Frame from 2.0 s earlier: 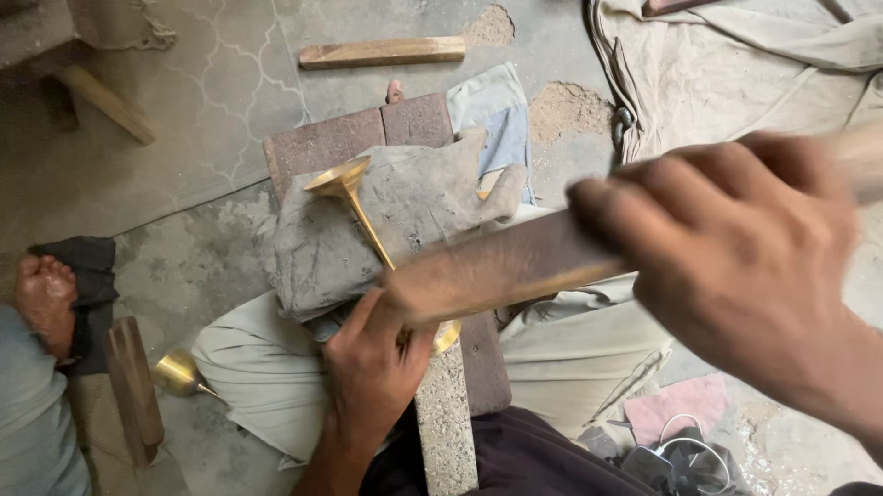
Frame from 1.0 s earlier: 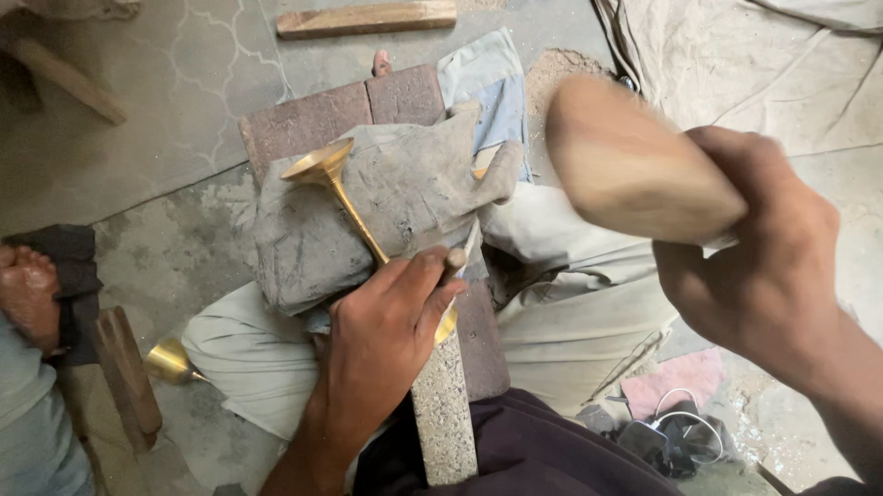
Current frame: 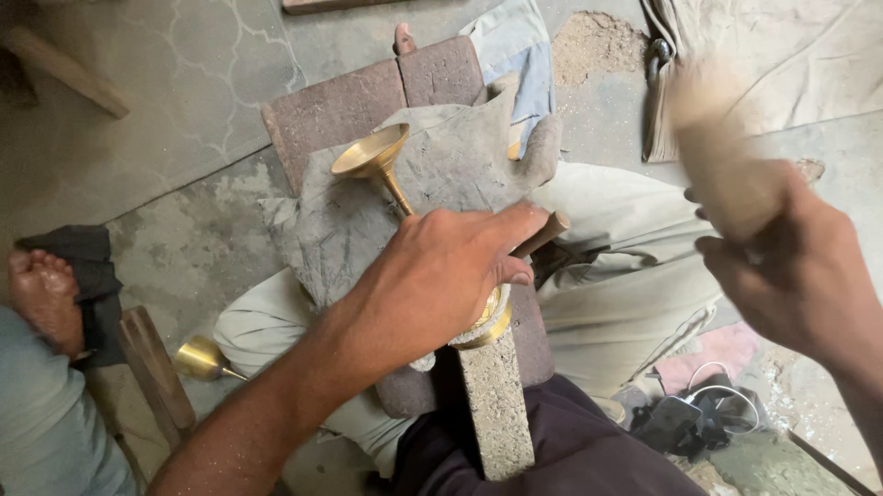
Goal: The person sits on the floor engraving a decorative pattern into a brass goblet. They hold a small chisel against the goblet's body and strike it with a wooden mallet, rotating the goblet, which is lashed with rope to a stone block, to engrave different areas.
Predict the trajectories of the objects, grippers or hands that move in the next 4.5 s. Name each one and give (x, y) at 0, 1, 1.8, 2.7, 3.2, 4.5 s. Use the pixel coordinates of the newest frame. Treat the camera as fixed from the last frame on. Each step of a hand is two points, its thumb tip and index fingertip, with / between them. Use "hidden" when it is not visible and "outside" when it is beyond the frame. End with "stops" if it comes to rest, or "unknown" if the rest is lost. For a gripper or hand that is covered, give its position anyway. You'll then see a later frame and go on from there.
wooden mallet stick: (731, 172) (713, 200) (708, 237) (721, 239) (680, 280) (536, 373)
small chisel: (541, 234) (513, 252) (502, 270) (479, 283) (466, 296) (420, 318)
engraved brass goblet: (407, 211) (407, 211) (407, 211) (407, 211) (407, 211) (422, 273)
left hand: (503, 260)/(540, 218) (514, 289)/(503, 245) (500, 300)/(505, 258) (486, 311)/(486, 266) (486, 323)/(477, 288) (447, 319)/(408, 268)
right hand: (699, 244)/(722, 180) (727, 259)/(724, 188) (762, 254)/(748, 192) (762, 263)/(784, 187) (748, 288)/(741, 253) (531, 411)/(565, 332)

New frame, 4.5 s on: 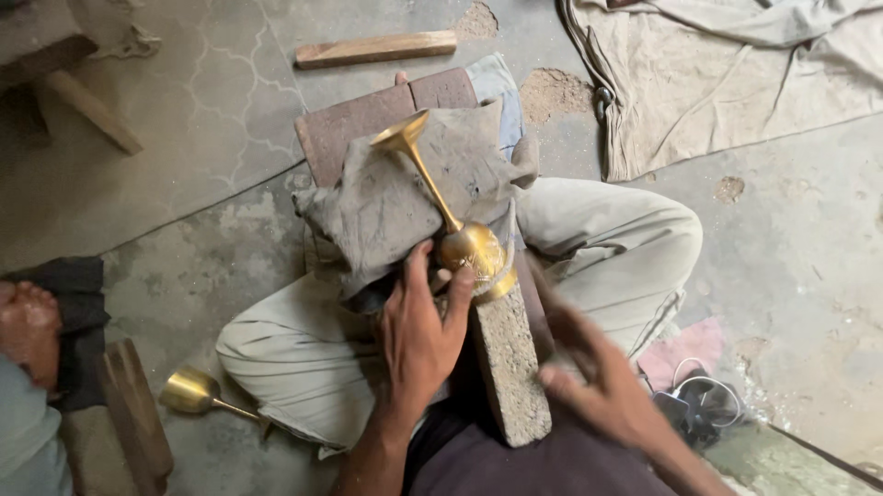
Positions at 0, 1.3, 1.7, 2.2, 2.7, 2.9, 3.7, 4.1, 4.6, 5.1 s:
wooden mallet stick: (545, 300) (545, 300) (545, 300) (545, 300) (545, 300) (577, 304) (707, 227) (660, 158) (627, 91) (643, 165)
small chisel: (441, 278) (414, 322) (385, 330) (413, 313) (383, 328) (380, 346) (416, 268) (442, 273) stops
engraved brass goblet: (450, 220) (419, 241) (412, 244) (419, 237) (428, 227) stops
knotted white rope: (491, 282) (453, 312) (449, 317) (475, 303) stops
left hand: (468, 271)/(427, 241) (441, 311)/(421, 290) (427, 334)/(388, 266) (453, 295)/(443, 275) (436, 318)/(390, 303) (387, 328)/(378, 304) (444, 285)/(411, 237) (468, 279)/(449, 250) (468, 278)/(461, 256) (463, 286)/(458, 256)
right hand: (541, 373)/(561, 304) (421, 294)/(454, 234) (487, 342)/(510, 270) (495, 398)/(513, 300) (569, 250)/(563, 250) (539, 282)/(549, 245) (693, 266)/(725, 218) (702, 186)/(702, 135) (640, 188)/(627, 120) (638, 185)/(617, 130)

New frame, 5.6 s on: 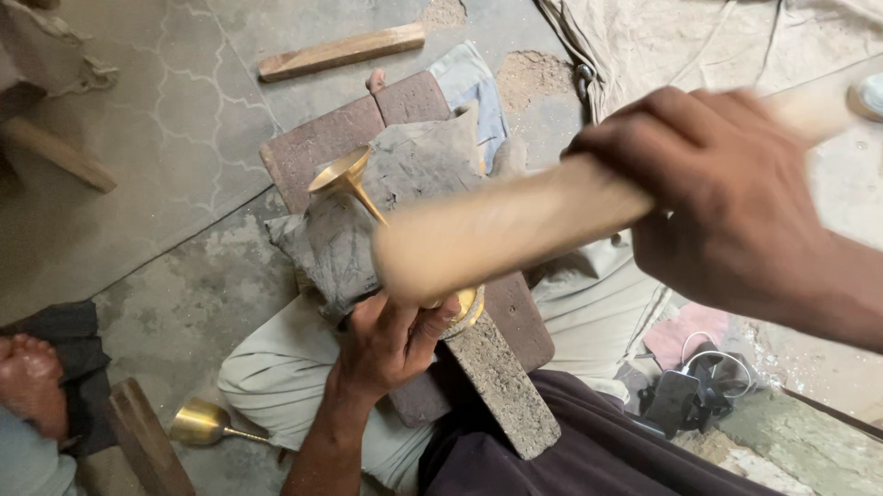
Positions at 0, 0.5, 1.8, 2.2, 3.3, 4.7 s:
wooden mallet stick: (607, 190) (595, 133) (538, 210) (628, 259) (569, 368) (569, 368)
small chisel: (430, 299) (431, 300) (419, 283) (312, 371) (422, 354) (505, 268)
engraved brass goblet: (381, 220) (381, 220) (381, 220) (381, 220) (381, 220) (413, 259)
knotted white rope: (469, 317) (469, 317) (469, 317) (469, 317) (453, 322) (453, 328)
left hand: (452, 305)/(438, 276) (455, 306)/(441, 286) (445, 298)/(431, 270) (326, 367)/(310, 352) (439, 347)/(409, 327) (470, 333)/(399, 273)
right hand: (614, 184)/(592, 146) (596, 197)/(586, 150) (637, 197)/(619, 158) (631, 298)/(655, 270) (522, 250)/(514, 240) (485, 280)/(480, 262)

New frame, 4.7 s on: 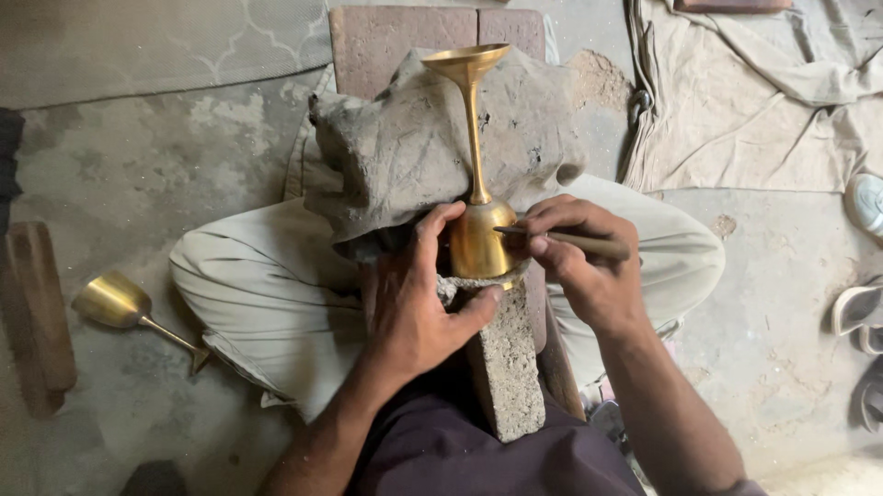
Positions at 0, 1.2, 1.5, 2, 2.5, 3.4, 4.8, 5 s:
small chisel: (563, 240) (574, 249) (575, 257) (581, 243) (584, 262) (568, 245) (577, 291) (580, 287)
left hand: (502, 294)/(453, 204) (505, 301)/(449, 215) (504, 301)/(448, 216) (483, 289)/(448, 202) (532, 301)/(457, 208) (498, 309)/(434, 223) (503, 306)/(447, 221) (502, 307)/(445, 224)
right hand: (537, 245)/(536, 226) (540, 251)/(545, 245) (539, 262)/(543, 255) (557, 250)/(548, 239) (564, 261)/(554, 248) (546, 245)/(545, 234) (549, 286)/(545, 274) (548, 278)/(545, 270)

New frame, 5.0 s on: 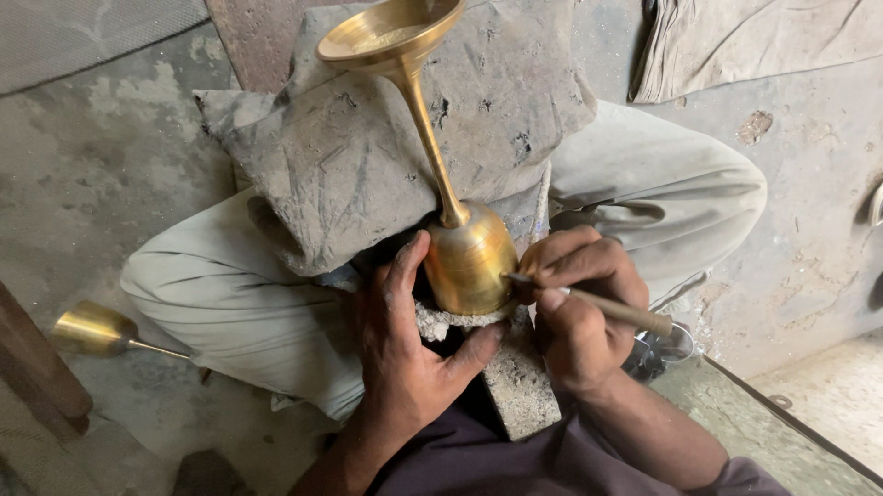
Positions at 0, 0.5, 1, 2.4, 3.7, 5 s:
small chisel: (593, 303) (584, 243) (583, 247) (577, 352) (537, 365) (581, 231)
engraved brass goblet: (453, 211) (439, 210) (437, 215) (453, 208) (469, 203) (456, 197)
right hand: (553, 293)/(549, 283) (530, 250)/(545, 237) (527, 250)/(544, 241) (525, 320)/(539, 319) (490, 332)/(508, 323) (554, 245)/(560, 236)

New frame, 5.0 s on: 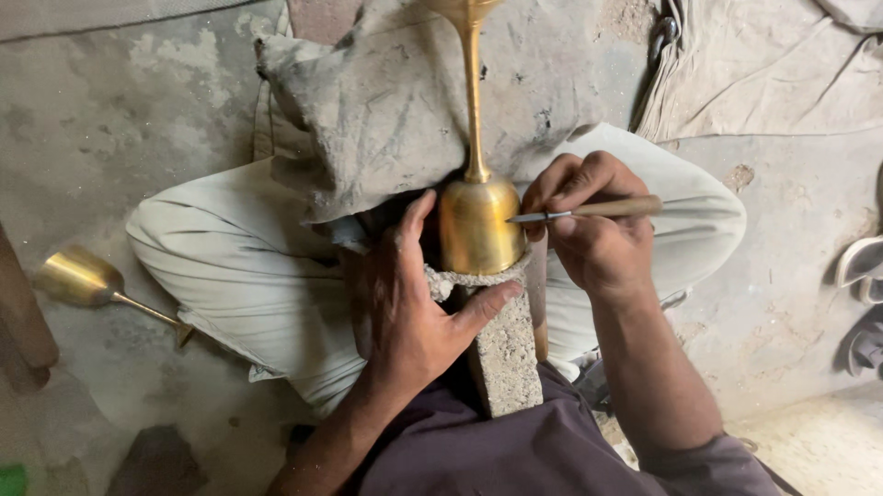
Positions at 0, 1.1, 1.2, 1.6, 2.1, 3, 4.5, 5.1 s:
small chisel: (585, 211) (594, 214) (593, 207) (561, 224) (549, 216) (577, 227) (589, 245) (605, 235)
left hand: (517, 294)/(423, 195) (508, 266)/(418, 192) (523, 263)/(422, 196) (530, 290)/(424, 216) (523, 284)/(426, 216) (522, 286)/(420, 216) (438, 241)/(418, 180) (501, 278)/(432, 191)
right hand: (560, 222)/(565, 214) (573, 230)/(572, 218) (578, 222)/(575, 212) (532, 233)/(529, 219) (503, 233)/(512, 213) (543, 235)/(539, 238) (508, 275)/(560, 234) (551, 239)/(568, 213)

